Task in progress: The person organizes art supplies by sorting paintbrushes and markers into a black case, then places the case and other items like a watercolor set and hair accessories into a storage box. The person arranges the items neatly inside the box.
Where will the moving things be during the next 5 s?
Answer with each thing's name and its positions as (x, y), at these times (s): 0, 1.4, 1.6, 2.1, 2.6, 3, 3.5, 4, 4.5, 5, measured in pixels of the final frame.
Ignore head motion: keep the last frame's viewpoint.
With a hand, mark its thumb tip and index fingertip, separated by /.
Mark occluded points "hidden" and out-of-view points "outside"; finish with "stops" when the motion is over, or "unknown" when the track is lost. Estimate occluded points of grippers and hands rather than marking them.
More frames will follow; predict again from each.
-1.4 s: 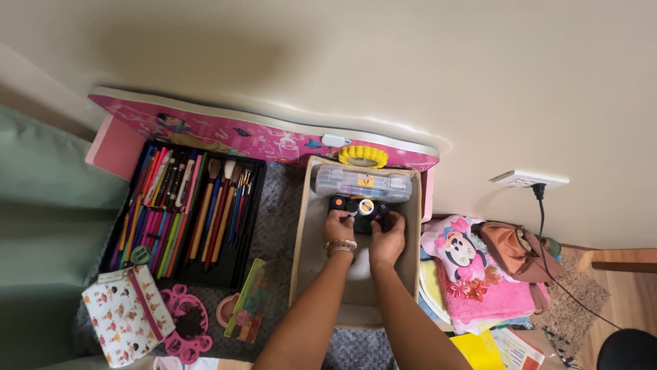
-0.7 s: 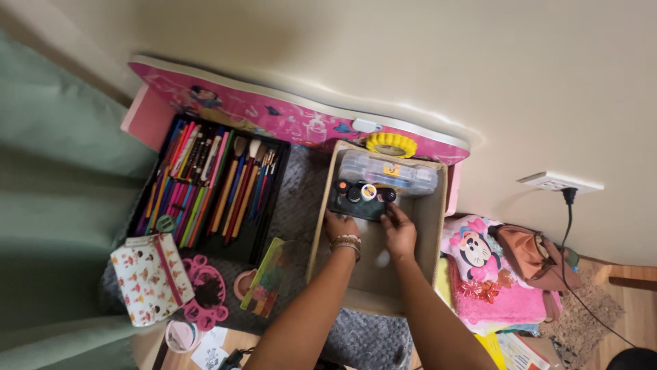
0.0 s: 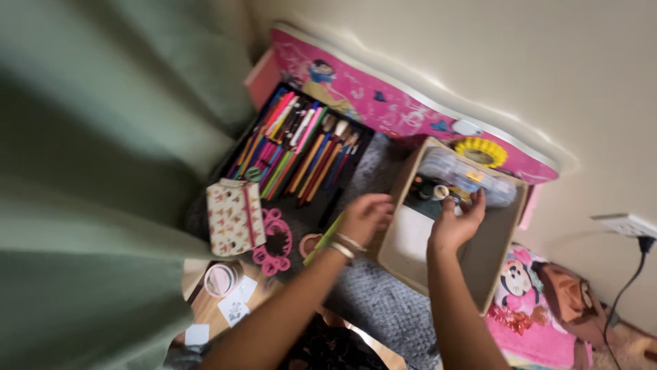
white patterned zipper pouch: (235, 217) (413, 221) (469, 246) (420, 272) (422, 250) (422, 237) (423, 244) (427, 244) (427, 242) (421, 265)
flat translucent case with green edge: (324, 243) (324, 243) (324, 243) (324, 243) (324, 243) (342, 234) (346, 240) (350, 237) (353, 235) (349, 226)
left hand: (380, 210)/(384, 202) (379, 219)/(380, 195) (411, 221)/(415, 196) (416, 242)/(428, 241) (342, 204)/(349, 202) (337, 238)/(328, 231) (342, 249)/(327, 227) (342, 251)/(327, 234) (349, 249)/(332, 239) (346, 220)/(338, 223)
right hand: (449, 199)/(480, 191) (425, 250)/(436, 232) (485, 272)/(489, 256) (427, 284)/(417, 276) (422, 219)/(423, 211) (434, 231)/(437, 204) (426, 246)/(439, 216) (429, 254)/(441, 216) (428, 257)/(454, 226) (432, 289)/(434, 279)

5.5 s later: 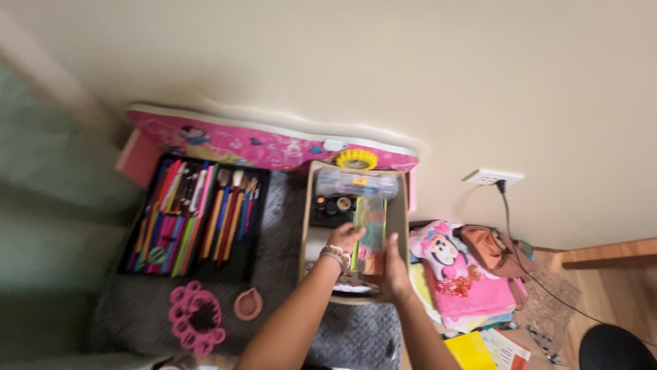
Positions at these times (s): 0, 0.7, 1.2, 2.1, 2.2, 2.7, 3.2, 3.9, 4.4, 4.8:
white patterned zipper pouch: (349, 286) (349, 286) (349, 286) (328, 269) (327, 269) (346, 274) stops
flat translucent case with green edge: (370, 235) (386, 221) (389, 231) (389, 236) (389, 237) (391, 229) stops
pink plastic paint palette: (196, 318) (196, 318) (196, 318) (196, 318) (196, 318) (196, 318) (203, 312) (217, 294) (358, 250) (372, 232)
small round pink dish: (247, 304) (247, 304) (247, 304) (247, 304) (247, 304) (247, 304) (248, 300) (262, 291) hidden hidden
left hand: (366, 227)/(366, 226) (386, 235)/(377, 221) (386, 235)/(383, 218) (383, 237)/(389, 231) (382, 237)/(388, 232) (363, 224)/(373, 214) (195, 297)/(184, 292) (211, 278)/(212, 269) (334, 242)/(338, 236) (339, 225)/(345, 214)
right hand: (395, 239)/(372, 240) (380, 249)/(400, 227) (380, 265)/(385, 252) (362, 284)/(359, 274) (363, 285)/(359, 275) (368, 248)/(367, 239) (249, 299)/(243, 292) (254, 296)/(254, 290) (370, 260)/(366, 259) (401, 235)/(406, 220)

